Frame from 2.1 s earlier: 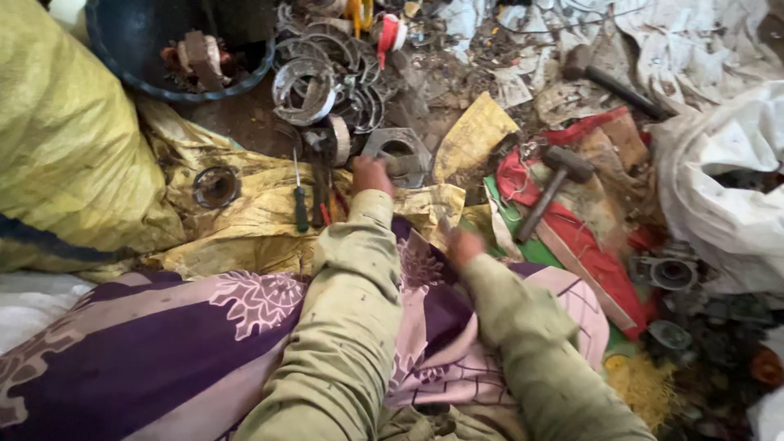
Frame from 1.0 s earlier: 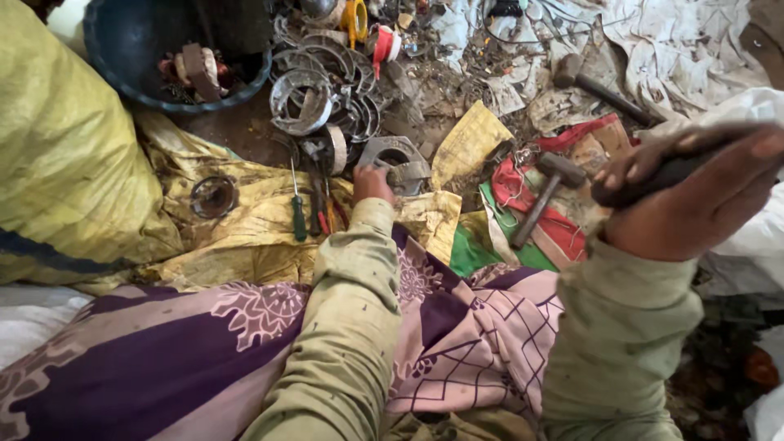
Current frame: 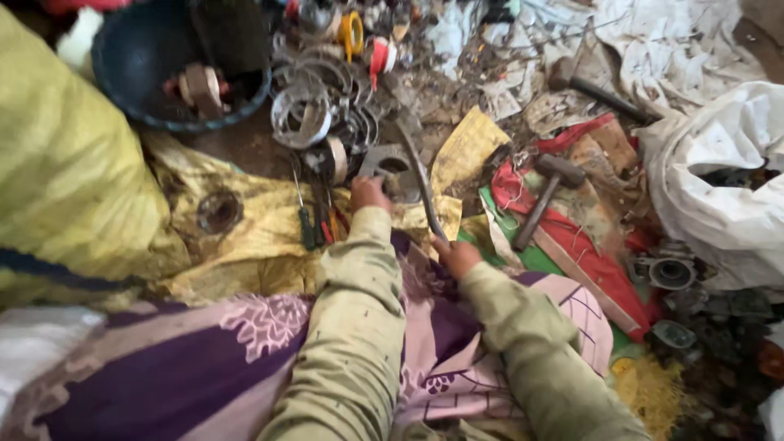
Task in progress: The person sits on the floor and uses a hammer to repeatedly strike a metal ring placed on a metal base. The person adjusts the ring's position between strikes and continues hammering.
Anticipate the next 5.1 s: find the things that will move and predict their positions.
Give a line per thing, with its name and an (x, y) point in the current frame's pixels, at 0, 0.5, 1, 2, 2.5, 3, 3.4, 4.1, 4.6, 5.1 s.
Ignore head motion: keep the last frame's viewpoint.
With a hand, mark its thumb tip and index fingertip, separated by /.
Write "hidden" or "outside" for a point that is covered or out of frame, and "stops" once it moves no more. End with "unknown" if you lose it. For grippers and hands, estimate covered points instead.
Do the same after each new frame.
long curved metal chopping blade: (419, 174) (740, 151) (713, 71) (416, 168) (770, 137) (631, 51) (423, 167) (425, 189) (697, 114) (565, 83)
right hand: (429, 233)/(443, 250) (620, 185)/(591, 179) (602, 172)/(578, 179) (439, 228)/(449, 239) (644, 184)/(608, 173) (551, 185)/(542, 184) (449, 229)/(454, 239) (444, 235)/(451, 248) (530, 183)/(522, 196) (523, 177)/(511, 201)

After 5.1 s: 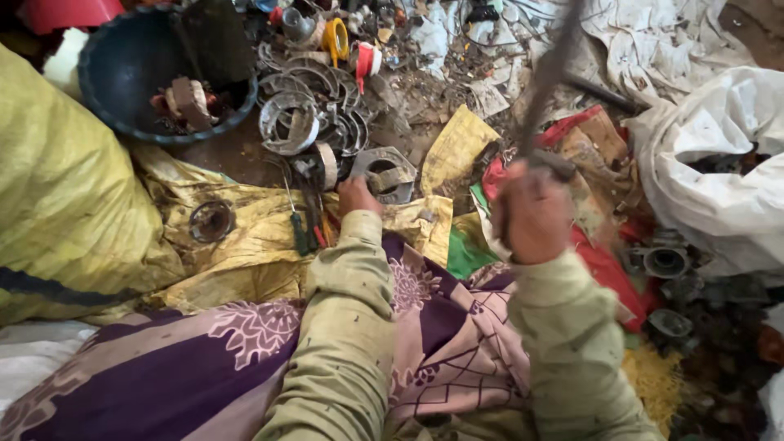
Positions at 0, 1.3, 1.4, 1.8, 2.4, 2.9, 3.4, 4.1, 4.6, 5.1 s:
long curved metal chopping blade: (548, 76) (456, 126) (553, 83) (589, 89) (414, 167) (619, 82) (531, 90) (469, 103) (430, 200) (421, 201)
small laminated metal ring: (390, 180) (391, 186) (391, 188) (388, 182) (386, 182) (389, 184) (389, 184) (384, 178) (380, 187) (371, 178)
left hand: (374, 195)/(369, 179) (369, 188)/(372, 176) (373, 189)/(375, 177) (369, 191)/(373, 179) (367, 188)/(369, 184) (366, 184)/(368, 182) (369, 193)/(371, 181) (364, 184)/(366, 165) (375, 179)/(364, 175) (375, 179)/(370, 165)
right hand: (511, 172)/(500, 197) (462, 208)/(462, 233) (513, 173)/(502, 197) (522, 182)/(505, 205) (430, 231)/(437, 236) (511, 169)/(499, 190) (510, 171)/(498, 191) (459, 202)/(456, 230) (423, 224)/(427, 248) (412, 227)/(415, 250)

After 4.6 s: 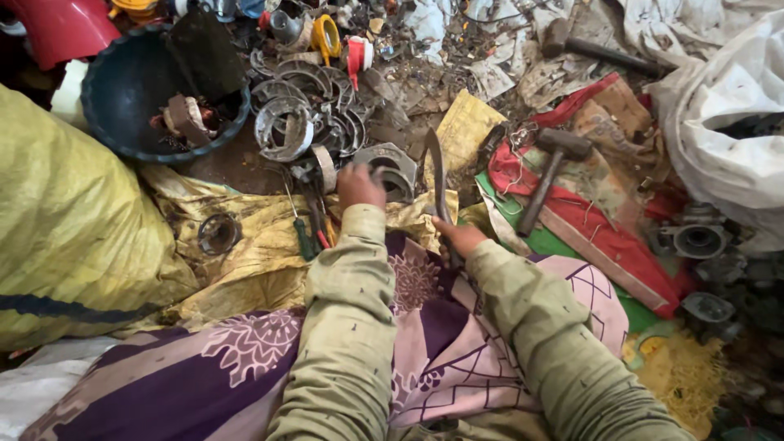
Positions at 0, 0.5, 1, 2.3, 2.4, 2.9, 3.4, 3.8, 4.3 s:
long curved metal chopping blade: (440, 190) (430, 192) (429, 191) (431, 190) (431, 190) (433, 190) (419, 130) (401, 156) (408, 150)
small laminated metal ring: (388, 181) (378, 173) (372, 174) (376, 173) (381, 171) (392, 184) stops
left hand: (382, 173)/(371, 171) (382, 173)/(377, 160) (362, 165)/(365, 158) (383, 193)/(365, 175) (390, 189)/(379, 173) (388, 198)/(382, 172) (384, 193)/(379, 174) (375, 183)/(376, 175) (383, 192)/(379, 175)
right hand: (434, 215)/(441, 240) (423, 220)/(428, 243) (421, 219)/(430, 234) (424, 225)/(438, 235) (425, 225)/(438, 235) (426, 229)/(436, 235) (438, 208)/(449, 210) (426, 215)/(441, 221) (432, 213)/(444, 228)

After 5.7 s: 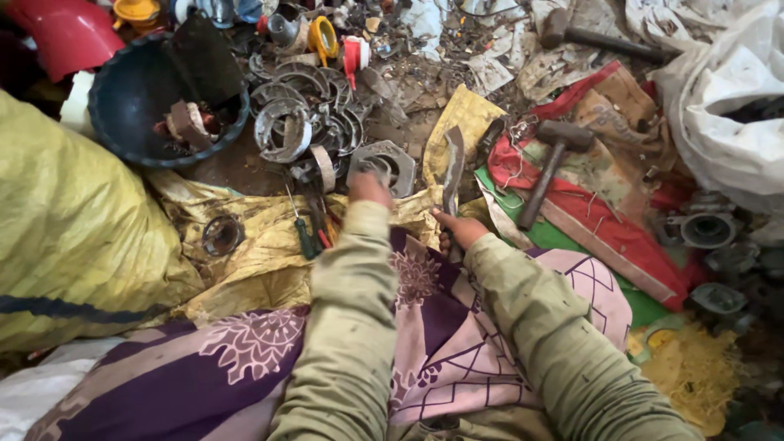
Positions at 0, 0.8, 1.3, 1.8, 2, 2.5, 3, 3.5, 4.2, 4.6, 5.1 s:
long curved metal chopping blade: (451, 184) (440, 189) (437, 189) (434, 188) (433, 188) (456, 111) (444, 123) (414, 145) (508, 89) (411, 148) (410, 147)
small laminated metal ring: (371, 173) (354, 165) (386, 180) (387, 181) (387, 185) (396, 183) stops
left hand: (389, 181)/(377, 167) (348, 157)/(355, 157) (379, 170)/(385, 173) (391, 178)/(379, 180) (388, 197)/(373, 189) (391, 199)/(383, 194) stops
right hand: (433, 210)/(444, 228) (426, 217)/(437, 236) (424, 221)/(436, 238) (422, 223)/(433, 241) (423, 223)/(434, 241) (450, 220)/(464, 222) (455, 223)/(463, 228) (443, 227)/(460, 238) (476, 224)/(475, 229) (444, 226)/(458, 236) (439, 221)/(454, 237)

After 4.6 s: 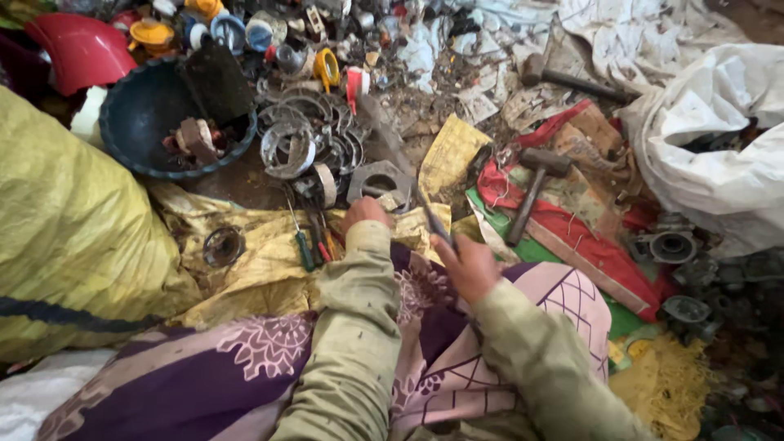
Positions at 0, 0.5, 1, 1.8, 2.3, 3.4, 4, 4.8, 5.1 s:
long curved metal chopping blade: (407, 172) (405, 171) (403, 178) (531, 112) (465, 116) (508, 116) (486, 122) (391, 201) (461, 153)
right hand: (437, 244)/(450, 254) (432, 240)/(446, 256) (432, 240)/(446, 256) (471, 230)/(470, 240) (462, 235)/(464, 241) (485, 219)/(481, 237) (469, 240)/(469, 253) (428, 241)/(440, 250) (467, 232)/(466, 235)

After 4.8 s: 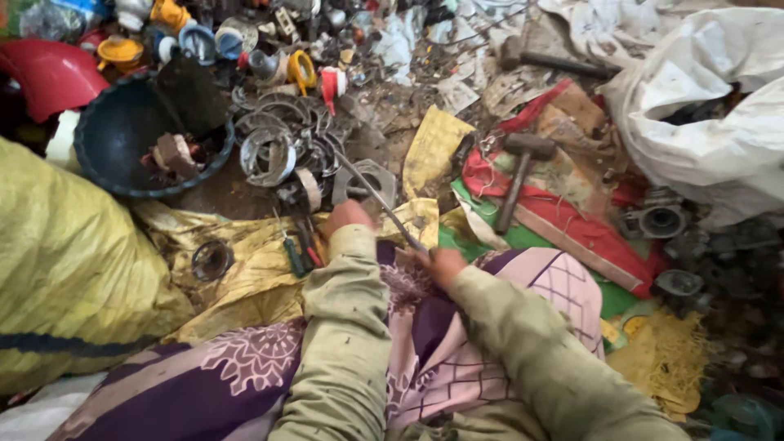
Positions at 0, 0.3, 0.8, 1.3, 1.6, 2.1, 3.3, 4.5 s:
long curved metal chopping blade: (377, 198) (439, 146) (420, 166) (391, 164) (463, 153) (532, 79) (529, 94) (419, 173)
right hand: (417, 236)/(430, 243) (452, 225)/(452, 227) (439, 222)/(449, 231) (426, 226)/(443, 238) (440, 228)/(444, 237) (454, 212)/(453, 226) (441, 214)/(442, 221) (418, 222)/(423, 239)

